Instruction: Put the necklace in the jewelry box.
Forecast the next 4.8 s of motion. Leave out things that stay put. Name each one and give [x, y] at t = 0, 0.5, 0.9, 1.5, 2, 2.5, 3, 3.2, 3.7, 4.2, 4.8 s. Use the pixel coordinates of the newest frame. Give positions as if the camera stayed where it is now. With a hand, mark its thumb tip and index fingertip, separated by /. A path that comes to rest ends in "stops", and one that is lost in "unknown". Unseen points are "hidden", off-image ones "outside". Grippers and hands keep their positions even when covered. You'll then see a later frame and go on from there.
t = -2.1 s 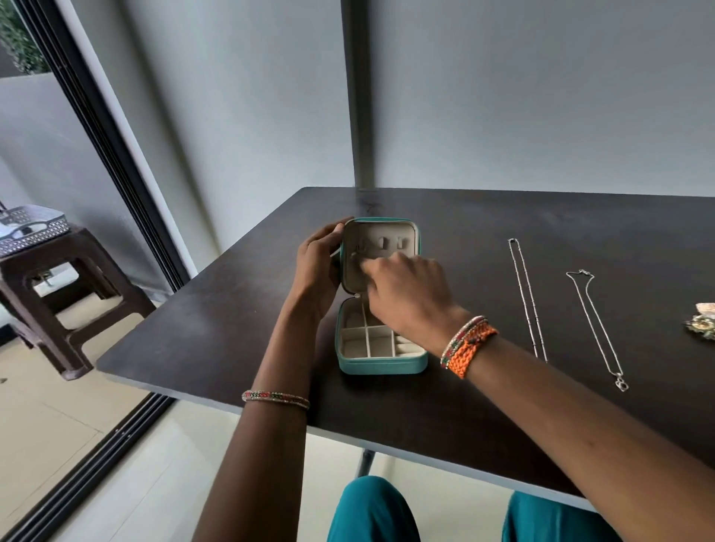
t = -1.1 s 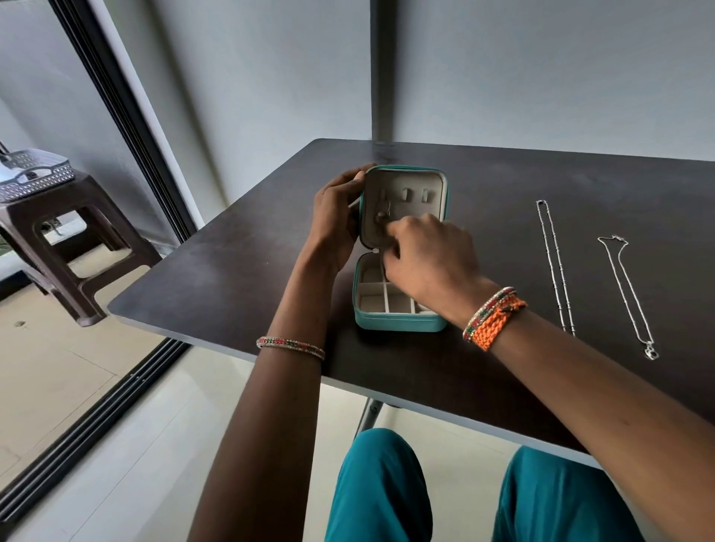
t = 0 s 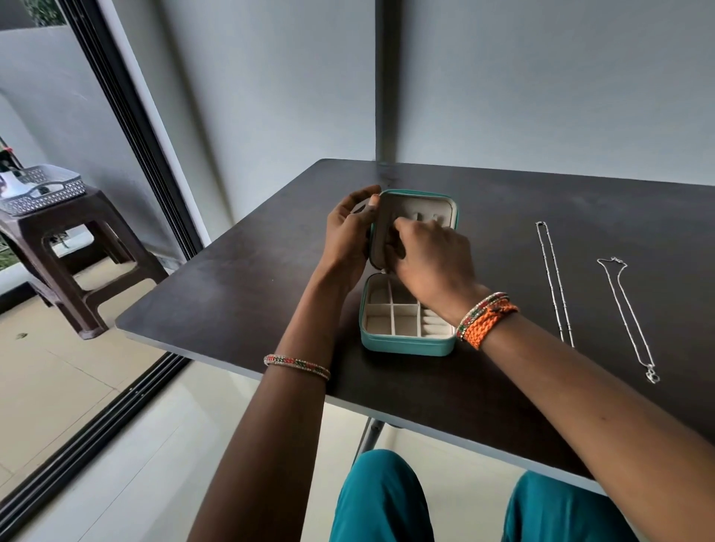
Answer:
teal jewelry box: [407, 284] [413, 300] [413, 298] [416, 290] stops
silver necklace with heart pendant: [629, 315] [629, 315] [629, 315] [629, 315] [629, 315] [629, 315] [635, 316] [638, 315] [692, 304] [712, 246] outside
left hand: [375, 200]/[380, 190] [383, 209]/[388, 207] [375, 220]/[376, 201] [379, 214]/[381, 205] [575, 159]/[591, 151] [559, 234]/[582, 228] [558, 234]/[585, 225] [560, 232]/[585, 225] [602, 204]/[625, 235] [586, 178]/[622, 176] [625, 209]/[657, 226]
right hand: [388, 244]/[393, 237] [386, 262]/[385, 257] [389, 261]/[384, 256] [470, 211]/[452, 215] [623, 230]/[602, 225] [622, 249]/[622, 252] [618, 252]/[614, 260] [625, 253]/[615, 258] [661, 203]/[657, 204] [681, 208]/[678, 214] [660, 208]/[662, 199]

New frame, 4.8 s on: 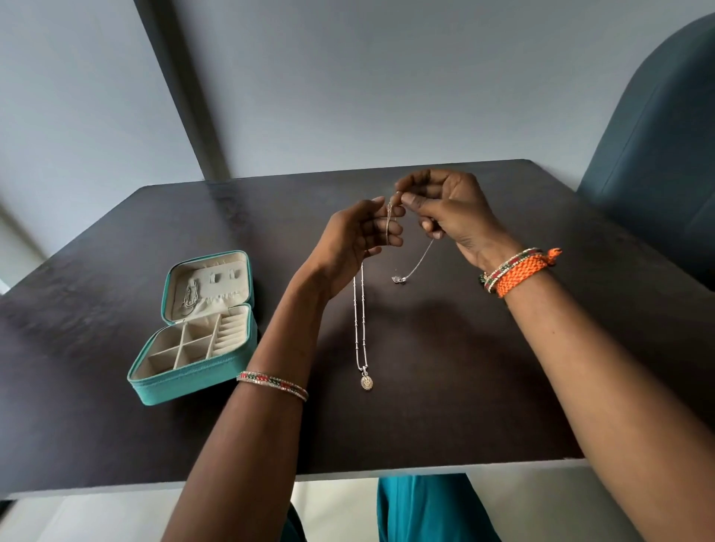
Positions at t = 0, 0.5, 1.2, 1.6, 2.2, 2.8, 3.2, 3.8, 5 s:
silver necklace with heart pendant: [411, 248] [367, 210] [406, 220] [359, 209] [384, 210] [381, 224] [383, 224] [377, 234] [164, 274]
left hand: [379, 203]/[403, 215] [326, 181]/[358, 181] [389, 211]/[406, 223] [343, 191]/[353, 179] [386, 212]/[396, 214] [379, 215]/[386, 217] [365, 218]/[372, 210] [371, 215]/[353, 206] [152, 212]/[163, 243]
right hand: [406, 198]/[402, 190] [389, 222]/[378, 223] [411, 193]/[402, 193] [369, 231]/[366, 225] [389, 197]/[386, 195] [386, 223]/[380, 223] [386, 221]/[389, 231] [370, 240]/[378, 240] [201, 229]/[205, 232]

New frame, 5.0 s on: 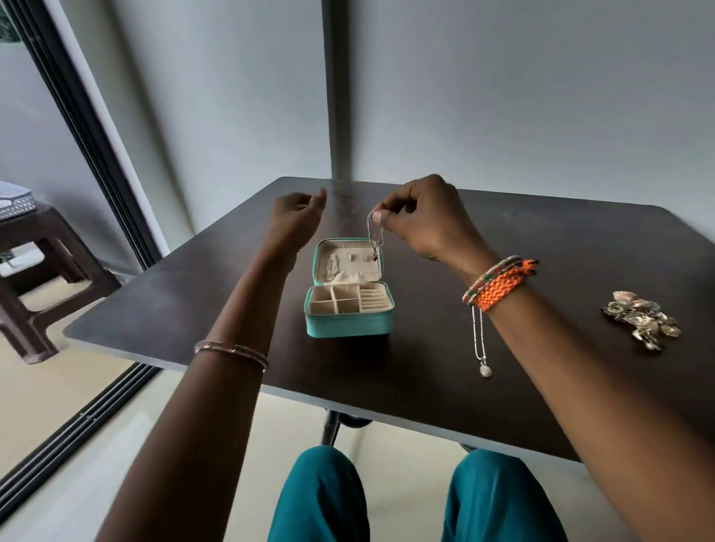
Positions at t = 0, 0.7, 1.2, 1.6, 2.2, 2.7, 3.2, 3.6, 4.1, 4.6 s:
silver necklace with heart pendant: [375, 235] [345, 254] [346, 252] [350, 253] [351, 261] [346, 254] stops
left hand: [326, 193]/[321, 220] [330, 228]/[334, 234] [343, 236]/[338, 230] [344, 241]/[335, 231] [337, 238]/[336, 235] [332, 229]/[331, 224] stops
right hand: [372, 212]/[372, 215] [340, 234]/[342, 234] [344, 224]/[343, 224] [349, 222]/[353, 225] [353, 243]/[357, 249] [347, 260]/[357, 273] [353, 246]/[348, 253] [355, 258]/[344, 257] [354, 255]/[342, 258] [333, 263]/[357, 275]

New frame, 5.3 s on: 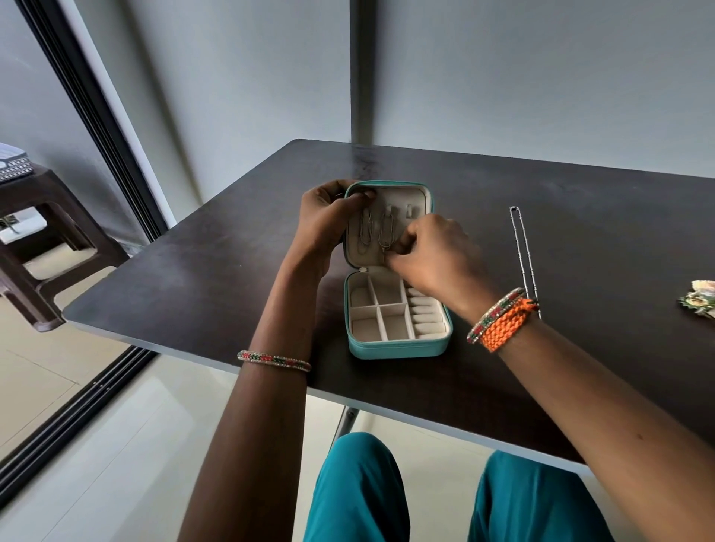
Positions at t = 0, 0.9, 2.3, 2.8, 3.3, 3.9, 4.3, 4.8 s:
silver necklace with heart pendant: [387, 232] [389, 241] [387, 216] [387, 219] [387, 219] [384, 252] stops
left hand: [370, 198]/[371, 194] [371, 197]/[372, 193] [351, 185]/[369, 194] [352, 189]/[367, 198] [352, 187]/[370, 195] [369, 175]/[362, 184] [531, 178]/[530, 164] [488, 212]/[489, 201]
right hand: [388, 251]/[398, 254] [403, 233]/[385, 229] [369, 247]/[363, 245] [369, 254]/[364, 255] [372, 250]/[365, 251] [540, 214]/[532, 211] [527, 215]/[527, 198] [516, 206]/[512, 206]

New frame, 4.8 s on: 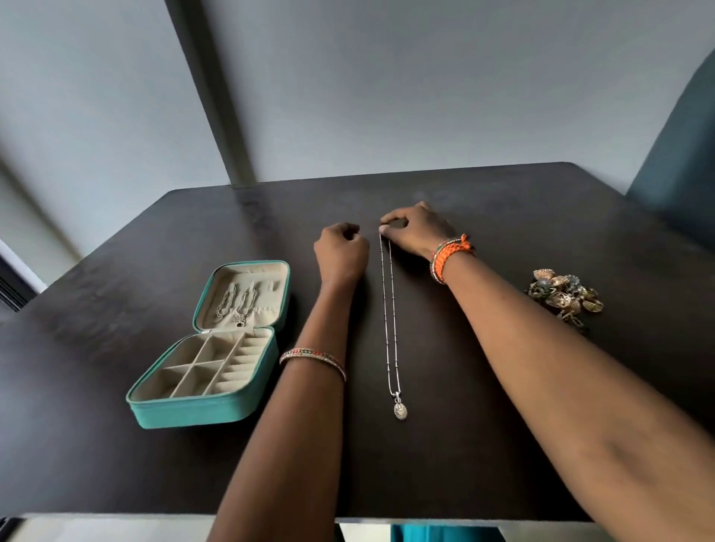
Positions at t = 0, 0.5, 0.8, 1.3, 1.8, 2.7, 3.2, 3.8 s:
silver necklace with oval pendant: [391, 322] [394, 328] [398, 312] [403, 217] [382, 250] [413, 241] [400, 224] [385, 237]
left hand: [351, 239]/[355, 226] [401, 238]/[398, 245] [397, 235]/[404, 245] [313, 207]/[317, 203] [360, 186]/[380, 187] [370, 210]/[379, 222] [310, 202]/[333, 201] [320, 185]/[355, 188]
right hand: [383, 225]/[382, 225] [408, 230]/[401, 236] [421, 220]/[416, 223] [509, 160]/[505, 160] [390, 200]/[384, 199] [424, 195]/[421, 219] [460, 184]/[465, 229] [402, 214]/[407, 231]

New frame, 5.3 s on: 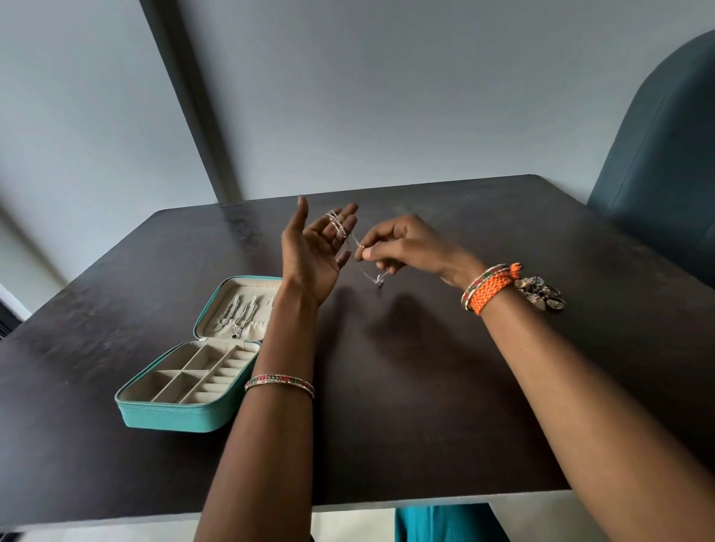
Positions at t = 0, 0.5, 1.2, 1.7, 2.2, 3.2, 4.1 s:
silver necklace with oval pendant: [353, 240] [387, 250] [353, 227] [391, 256] [396, 249] [384, 257] [370, 234]
left hand: [311, 196]/[352, 209] [356, 203]/[393, 233] [320, 193]/[351, 195] [395, 244]/[401, 254] [393, 241]/[395, 247] [383, 239]/[392, 241] [363, 229]/[372, 237]
right hand: [365, 254]/[357, 257] [386, 207]/[393, 225] [370, 239]/[361, 245] [393, 241]/[385, 245] [390, 227]/[384, 230] [385, 240]/[386, 245] [374, 237]/[378, 239]

